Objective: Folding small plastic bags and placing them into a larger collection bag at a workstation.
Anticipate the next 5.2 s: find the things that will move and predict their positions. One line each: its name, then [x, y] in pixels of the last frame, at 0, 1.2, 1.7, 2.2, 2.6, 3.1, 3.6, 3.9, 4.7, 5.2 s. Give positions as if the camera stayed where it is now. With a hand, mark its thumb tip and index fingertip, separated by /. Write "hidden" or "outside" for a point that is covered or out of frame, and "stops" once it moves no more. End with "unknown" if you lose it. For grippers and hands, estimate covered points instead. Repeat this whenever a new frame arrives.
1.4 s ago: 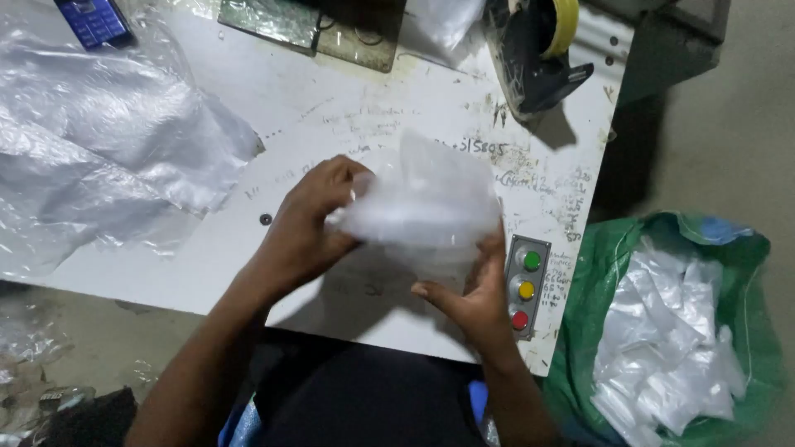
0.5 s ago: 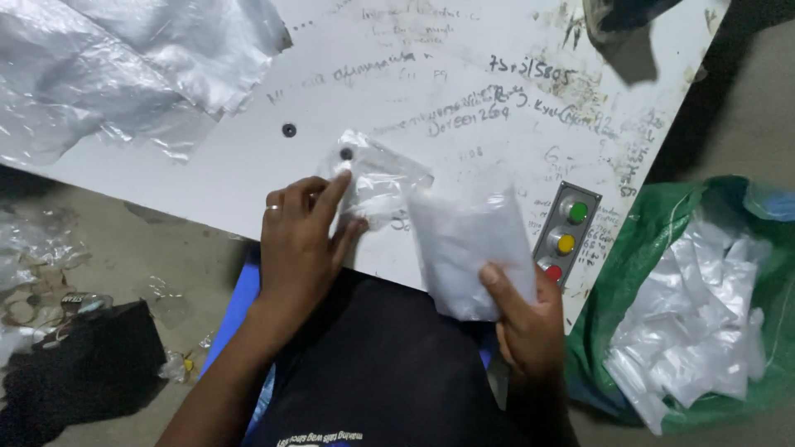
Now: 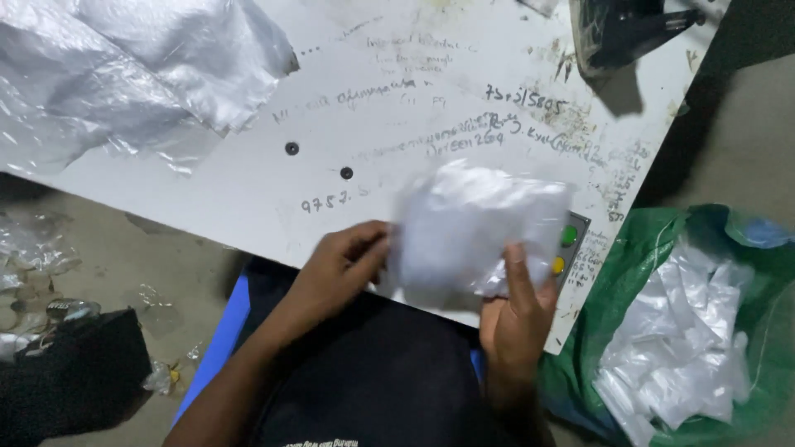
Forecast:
stack of small plastic bags: [478, 230] [468, 148] [416, 179] [412, 188] [443, 151] [453, 140] [448, 167] [450, 175] [432, 226] [435, 222]
clear plastic wrapper bag: hidden [263, 24] [350, 118] [384, 98] [399, 105] [453, 140] [449, 162] [451, 170] [433, 220] [436, 218]
left hand: [389, 244]/[407, 235] [261, 67]/[250, 64] [398, 157]/[380, 158] [412, 112]/[394, 140] [440, 118]/[427, 120] [439, 148]/[433, 126] [444, 154]/[441, 138] [431, 150]/[439, 140] [427, 206]/[419, 202] [427, 193]/[414, 188]
right hand: [515, 250]/[528, 227] [454, 163]/[469, 154] [414, 197]/[423, 172] [431, 214]/[416, 157] [450, 162]/[446, 146] [534, 144]/[500, 142] [457, 167]/[456, 150] [411, 253]/[422, 215] [450, 208]/[449, 205] [447, 202]/[454, 180]

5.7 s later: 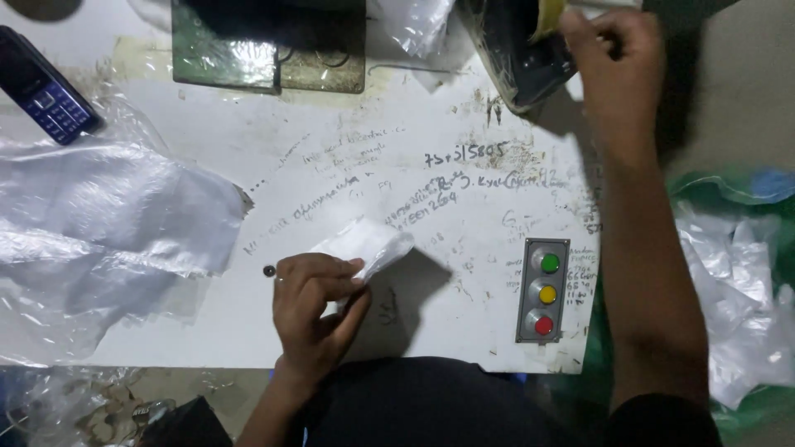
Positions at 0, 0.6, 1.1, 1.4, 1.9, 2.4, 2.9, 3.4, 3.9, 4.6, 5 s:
stack of small plastic bags: [363, 252] [374, 238] [423, 244] [412, 264] [419, 282] hidden hidden hidden hidden hidden hidden
clear plastic wrapper bag: [363, 252] [374, 238] [423, 244] [412, 264] [419, 282] hidden hidden hidden hidden hidden hidden
left hand: [367, 280]/[350, 290] [394, 266]/[388, 279] [433, 267]/[424, 280] [400, 246]/[383, 235] [408, 277]/[392, 238] [382, 242]/[382, 226] [377, 257]/[373, 238] [325, 116]/[321, 115] [305, 115]/[262, 80] [261, 96]/[244, 77] outside
right hand: [572, 21]/[588, 30] [572, 102]/[577, 133] [447, 256]/[451, 274] [426, 258]/[436, 273] [417, 279]/[425, 262] [700, 284]/[748, 286] [682, 233]/[696, 219] [363, 211]/[358, 198] [370, 213]/[361, 202] [383, 204]/[380, 179] [479, 9]/[462, 1]

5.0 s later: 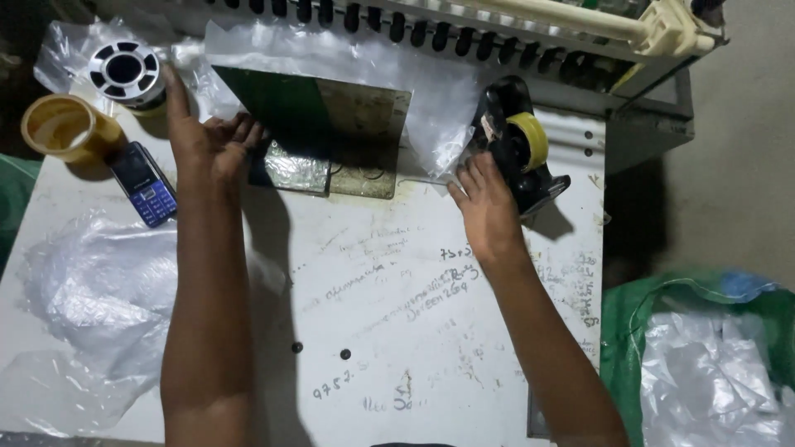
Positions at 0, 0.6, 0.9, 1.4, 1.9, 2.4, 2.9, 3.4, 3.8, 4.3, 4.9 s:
stack of small plastic bags: [441, 114] [452, 110] [491, 263] [526, 343] outside outside [428, 413] [472, 392] [465, 383] [462, 389] [459, 393]
clear plastic wrapper bag: hidden hidden hidden hidden hidden hidden hidden [250, 300] [280, 317] [291, 322] [291, 349]
stack of small plastic bags: [242, 60] [153, 32] [249, 149] [383, 282] stops
left hand: [167, 72]/[214, 118] [194, 39]/[197, 71] [269, 188]/[234, 167] [367, 285]/[310, 251] outside [416, 442]/[387, 403] [415, 444]/[411, 391] [230, 314]/[232, 328] [265, 326]/[262, 335] [303, 343]/[299, 345] [303, 365]/[290, 377]
right hand: [490, 158]/[475, 147] [446, 137]/[481, 146] [500, 280]/[532, 259] [530, 377]/[564, 349] outside/[451, 432] [467, 430]/[453, 401] [434, 437]/[435, 391] [475, 405]/[471, 374] [458, 388]/[463, 365] [456, 396]/[461, 368] [450, 402]/[459, 373]

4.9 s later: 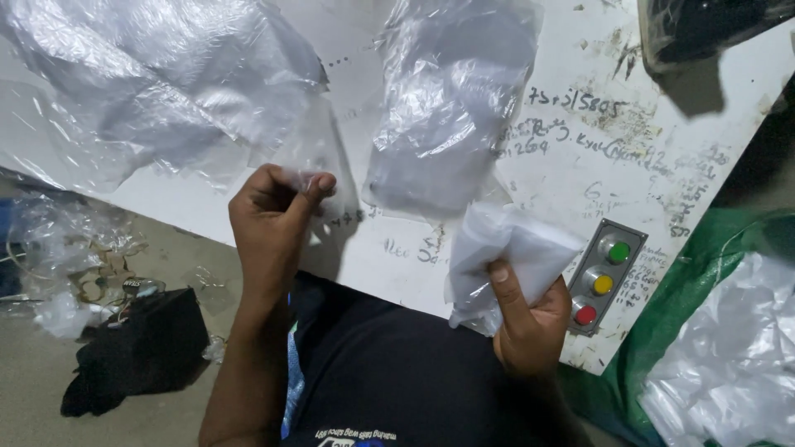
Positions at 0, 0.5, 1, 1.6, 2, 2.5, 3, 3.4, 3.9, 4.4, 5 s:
stack of small plastic bags: [507, 261] [465, 261] [446, 243] [534, 243] [517, 248] [516, 252] [502, 283] [506, 276] [591, 197] [564, 185] [585, 213]
clear plastic wrapper bag: [317, 155] [411, 249] [417, 235] [535, 240] [521, 242] [521, 244] [503, 277] [507, 274] [591, 197] [564, 185] [585, 213]
left hand: [328, 178]/[310, 188] [380, 202]/[386, 227] [465, 277]/[450, 264] [521, 259]/[519, 237] [509, 258]/[512, 240] [515, 250]/[515, 243] [503, 257]/[502, 244] [502, 243]/[498, 237] [587, 251]/[589, 252] [582, 238]/[582, 241] [608, 249]/[600, 254]
right hand: [496, 267]/[511, 240] [477, 262]/[486, 241] [460, 261]/[479, 224] [602, 271]/[589, 245] [530, 259]/[539, 239] [499, 307]/[524, 278] [517, 278]/[524, 251] [520, 258]/[523, 238] outside [768, 49]/[756, 66] [597, 241]/[584, 260]

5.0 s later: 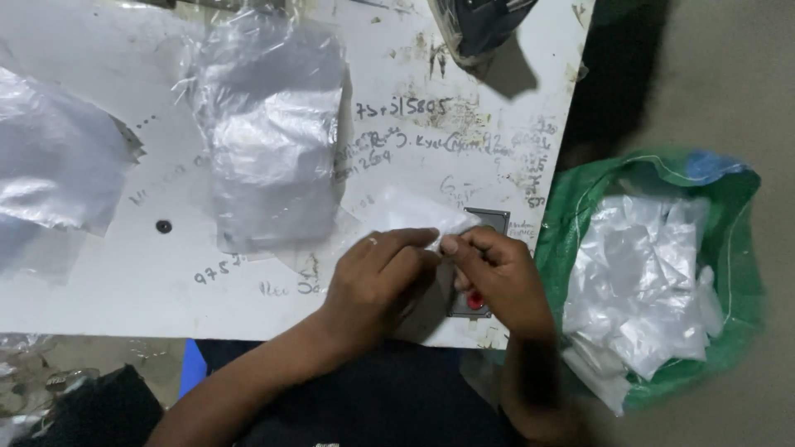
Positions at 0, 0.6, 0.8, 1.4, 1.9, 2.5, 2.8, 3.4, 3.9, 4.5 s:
stack of small plastic bags: [422, 221] [620, 274] hidden hidden hidden hidden hidden hidden hidden hidden
clear plastic wrapper bag: [422, 221] [620, 274] hidden hidden hidden hidden hidden hidden hidden hidden
stack of small plastic bags: [273, 137] [273, 137] [273, 137] [283, 137] [354, 269] [337, 332] [359, 293] [380, 228] [382, 233] [385, 235]
left hand: [438, 254]/[431, 260] [272, 241]/[257, 242] [233, 212]/[224, 213] [236, 123]/[160, 99] [304, 275]/[283, 256] [308, 368]/[289, 296] [322, 284]/[287, 238] [242, 222]/[248, 212] [113, 182]/[72, 186] [103, 182]/[88, 198]
right hand: [446, 241]/[446, 259] [613, 278]/[633, 277] [483, 234]/[486, 223] [316, 137]/[354, 90] [351, 266]/[349, 218] [354, 327]/[341, 336] [359, 292]/[355, 289] [349, 245]/[356, 220] [349, 253]/[367, 218] [355, 255]/[380, 218]

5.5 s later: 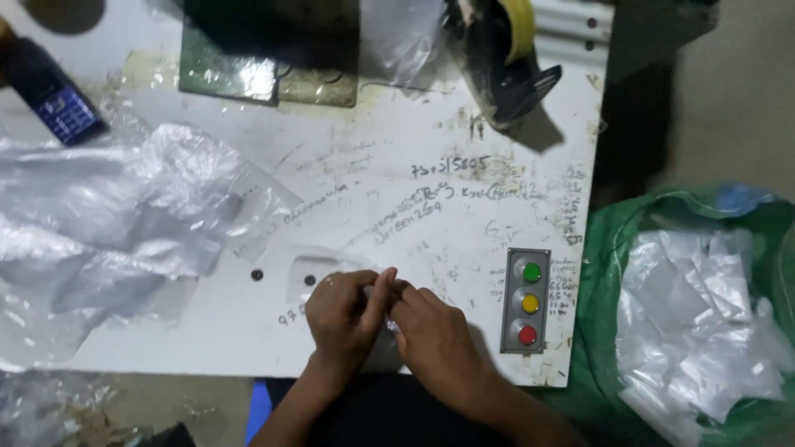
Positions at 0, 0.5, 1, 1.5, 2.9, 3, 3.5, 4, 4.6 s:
stack of small plastic bags: [388, 317] [385, 297] [389, 287] [390, 251] [391, 336] [388, 333] [380, 332] [378, 333] [368, 272]
clear plastic wrapper bag: [329, 273] [347, 280] [389, 287] [393, 248] [390, 330] [388, 329] [380, 328] [378, 333] [368, 272]
left hand: [389, 273]/[375, 284] [439, 314]/[418, 311] [449, 320]/[433, 303] [411, 289]/[389, 248] [379, 314]/[379, 299] [375, 312]/[373, 304] [367, 304]/[364, 299] [364, 325]/[357, 321] [376, 303]/[354, 314]
right hand: [402, 333]/[382, 300] [422, 322]/[414, 301] [430, 304]/[404, 286] [406, 270]/[416, 247] [401, 324]/[395, 303] [399, 318]/[394, 309] [397, 315]/[402, 308] [419, 302]/[422, 285] [550, 104]/[561, 125]

